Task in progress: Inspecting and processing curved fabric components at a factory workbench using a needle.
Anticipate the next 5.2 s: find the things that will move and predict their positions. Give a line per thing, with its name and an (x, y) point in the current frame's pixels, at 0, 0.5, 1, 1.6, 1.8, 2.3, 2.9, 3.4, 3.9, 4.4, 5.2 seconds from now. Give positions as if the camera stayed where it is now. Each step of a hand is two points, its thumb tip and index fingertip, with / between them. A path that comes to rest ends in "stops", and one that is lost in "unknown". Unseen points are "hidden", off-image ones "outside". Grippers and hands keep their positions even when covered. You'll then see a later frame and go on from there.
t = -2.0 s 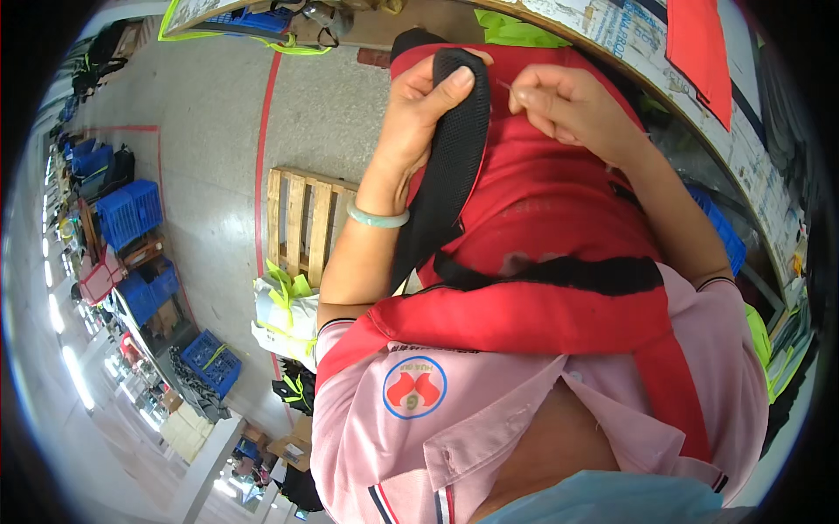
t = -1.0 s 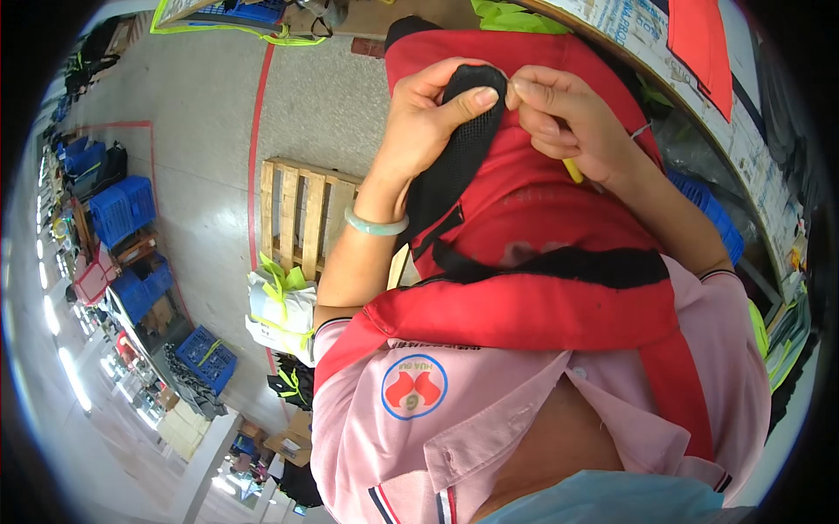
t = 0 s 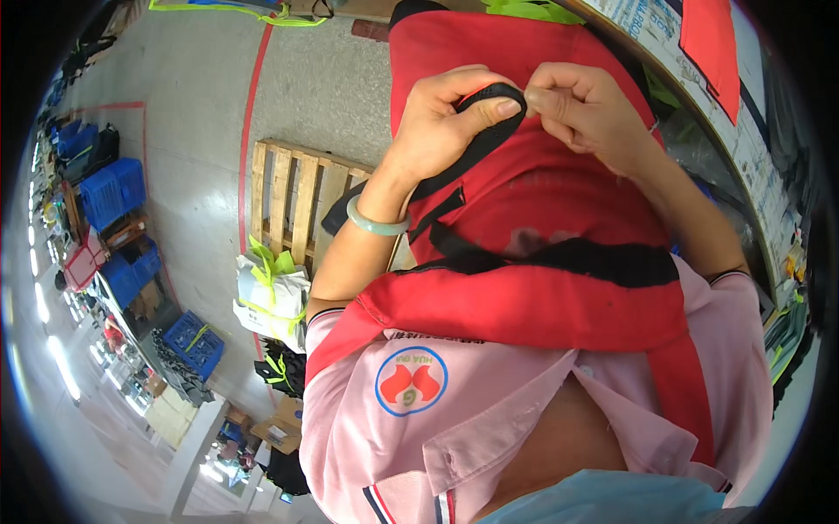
black padded strap with red backing: (426, 185) (427, 183) (430, 186) (379, 175) (380, 173) (377, 176) (377, 181) (422, 184) (459, 146) (521, 57) hidden
needle tool with yellow handle: (535, 97) (546, 98) (541, 103) (548, 119) (549, 129) (548, 113) (543, 125) (695, 140) (768, 165) stops
left hand: (512, 111)/(513, 100) (515, 113)/(518, 101) (518, 112)/(519, 102) (535, 146)/(537, 130) (542, 152)/(542, 137) (539, 146)/(541, 134) (534, 149)/(540, 138) (508, 136)/(520, 122) (555, 86)/(545, 26) (429, 126)/(431, 127) unknown
right hand: (531, 105)/(538, 122) (549, 103)/(554, 118) (541, 103)/(539, 124) (556, 122)/(569, 126) (555, 126)/(568, 125) (552, 118)/(563, 131) (544, 138)/(556, 142) (665, 61)/(658, 49) (607, 62)/(587, 52) outside outside

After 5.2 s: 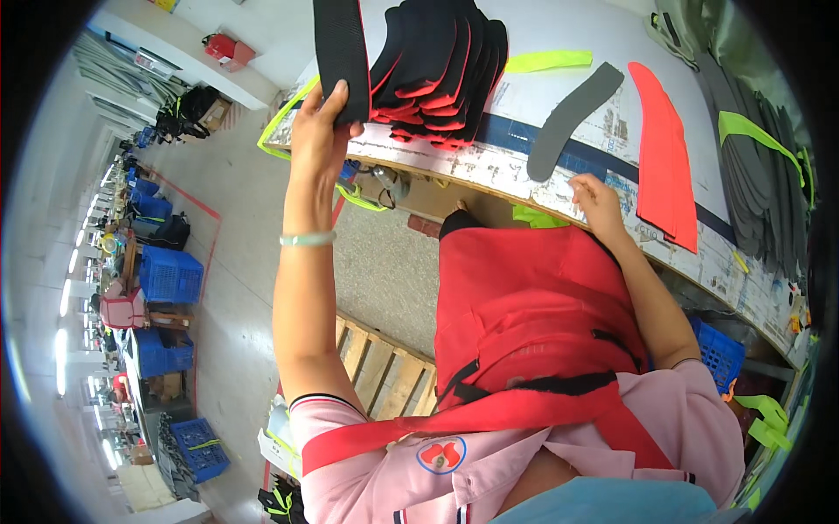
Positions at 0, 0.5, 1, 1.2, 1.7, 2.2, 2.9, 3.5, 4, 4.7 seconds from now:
black padded strap with red backing: (341, 46) (405, 51) (416, 55) (416, 55) (416, 55) (416, 55) (416, 55) hidden hidden hidden
curved red and black fabric sleeve: (657, 151) (657, 151) (657, 151) (657, 151) (657, 151) (641, 146) (569, 243) (528, 259) (507, 273) (558, 256)
curved grey foam strip: (566, 115) (566, 115) (566, 115) (566, 115) (566, 115) (566, 115) (566, 115) (595, 136) (561, 282) (552, 293)
left hand: (344, 83)/(353, 78) (352, 70)/(369, 88) (421, 212)/(430, 209) (468, 253)/(475, 248) (565, 232)/(569, 235) (561, 254)/(569, 257) (519, 200)/(519, 190) (450, 222)/(452, 214) (438, 235)/(461, 221) (458, 242)/(475, 228)
right hand: (576, 187)/(569, 188) (568, 194)/(567, 191) (610, 191)/(610, 179) (649, 209)/(650, 189) (599, 229)/(600, 209) (632, 214)/(636, 203) (588, 207)/(579, 186) (485, 177)/(469, 167) (469, 233)/(482, 210) (477, 245)/(485, 248)

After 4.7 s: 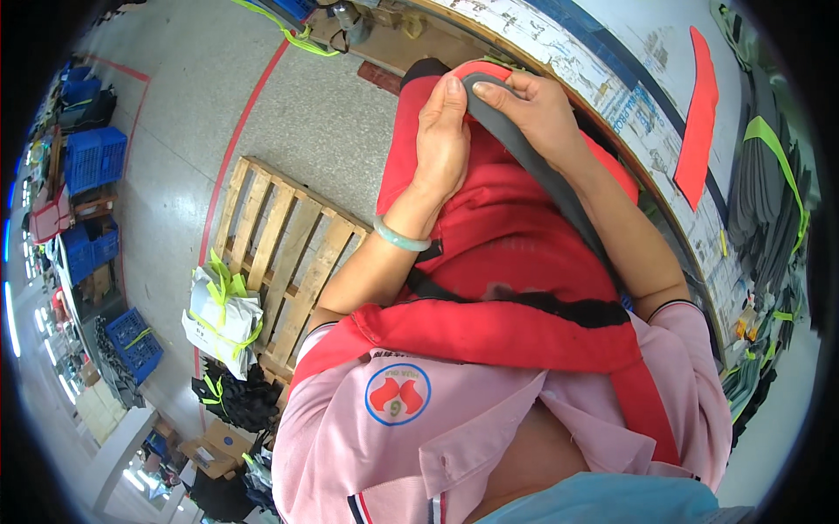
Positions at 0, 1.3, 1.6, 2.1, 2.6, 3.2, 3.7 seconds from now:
curved red and black fabric sleeve: (583, 141) (588, 150) (528, 115) (489, 138) (526, 99) (475, 92) (477, 39)
curved grey foam strip: (553, 181) (564, 196) (593, 199) (583, 204) (605, 241) (602, 249) (562, 195)
left hand: (452, 80)/(479, 70) (475, 131)/(497, 124) (523, 200)/(526, 203) (488, 127)/(510, 128) (503, 134)/(511, 134) (513, 128)/(517, 126) (477, 78)/(483, 52)
right hand: (479, 91)/(483, 100) (482, 144)/(497, 147) (529, 116)/(536, 125) (509, 137)/(524, 141) (531, 122)/(537, 109) (519, 124)/(530, 116) (514, 71)/(503, 54)

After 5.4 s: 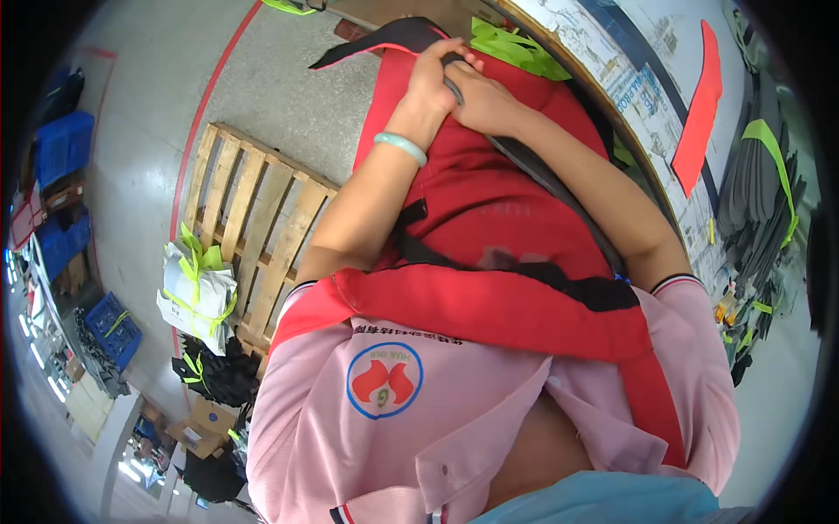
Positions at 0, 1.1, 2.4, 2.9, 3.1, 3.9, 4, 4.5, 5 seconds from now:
curved red and black fabric sleeve: (396, 33) (387, 31) (418, 46) (407, 36) (405, 43) (406, 42) (398, 38) (399, 45) (430, 51)
curved grey foam strip: (544, 177) (537, 159) (531, 168) (517, 143) (476, 120) (513, 152) (511, 144) (477, 121) (471, 111)
left hand: (461, 41)/(466, 46) (447, 34)/(471, 40) (444, 42)/(453, 39) (451, 40)/(455, 38) (444, 44)/(451, 42) (444, 40)/(452, 42) (447, 38)/(458, 41) stops
right hand: (457, 97)/(451, 84) (466, 105)/(445, 72) (475, 121)/(455, 81) (462, 104)/(459, 88) (477, 127)/(457, 89) (466, 113)/(445, 74) (465, 106)/(445, 70) (479, 141)/(458, 102) (475, 122)/(454, 83)

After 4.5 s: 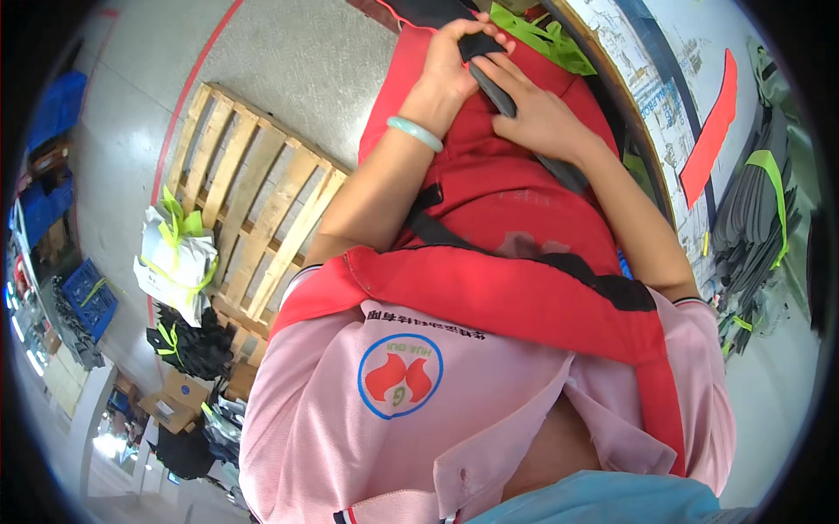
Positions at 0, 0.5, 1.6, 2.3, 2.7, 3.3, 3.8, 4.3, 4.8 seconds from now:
curved red and black fabric sleeve: (430, 12) (462, 23) (447, 14) (446, 8) (446, 4) (451, 17) (443, 9) (442, 5) outside
curved grey foam strip: (502, 101) (496, 90) (496, 87) (490, 72) (486, 79) (494, 90) (488, 92) (481, 75) (466, 52)
left hand: (483, 23)/(487, 22) (487, 17)/(491, 17) (486, 16)/(495, 23) (482, 11)/(497, 23) (485, 15)/(492, 22) (476, 13)/(488, 17) (466, 11)/(480, 16) (471, 13)/(482, 18) (473, 15)/(492, 16)
right hand: (501, 122)/(485, 79) (498, 102)/(482, 59) (498, 103)/(485, 67) (494, 90)/(480, 50) (491, 94)/(481, 67) (503, 108)/(491, 75) (512, 96)/(477, 65) (501, 77)/(474, 57) (482, 59)/(470, 44)

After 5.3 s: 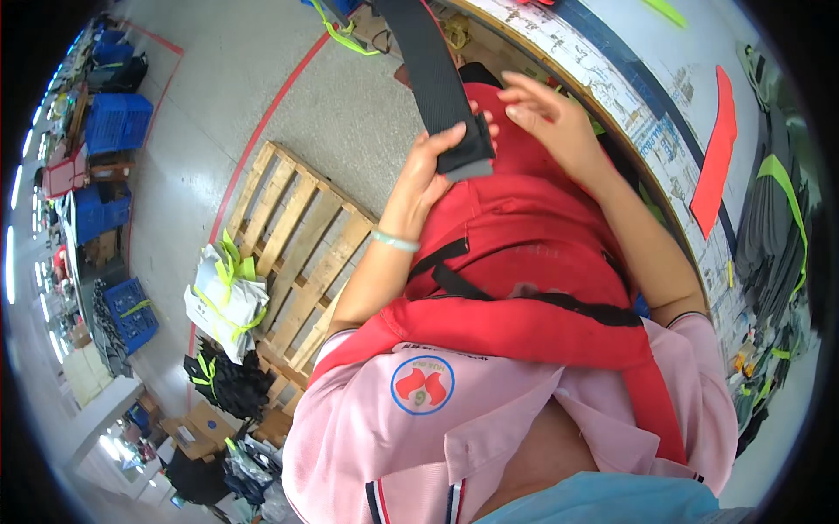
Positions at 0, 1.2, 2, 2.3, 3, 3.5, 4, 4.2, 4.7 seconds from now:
curved red and black fabric sleeve: (426, 59) (618, 84) (406, 70) (431, 69) (396, 74) (399, 102) (403, 129) (419, 114) (409, 104)
left hand: (462, 125)/(473, 109) (504, 157)/(525, 176) (464, 77)/(473, 76) (471, 83)/(476, 81) (499, 139)/(504, 133) (445, 114)/(449, 111) (313, 77)/(322, 76) (404, 96)/(416, 93) (453, 106)/(466, 104)
right hand: (514, 112)/(509, 81) (625, 1)/(609, 1) (529, 106)/(547, 106) (493, 162)/(489, 171) (508, 118)/(503, 126) (502, 162)/(513, 168) (510, 182)/(522, 184) (513, 157)/(526, 160) (526, 136)/(523, 132)

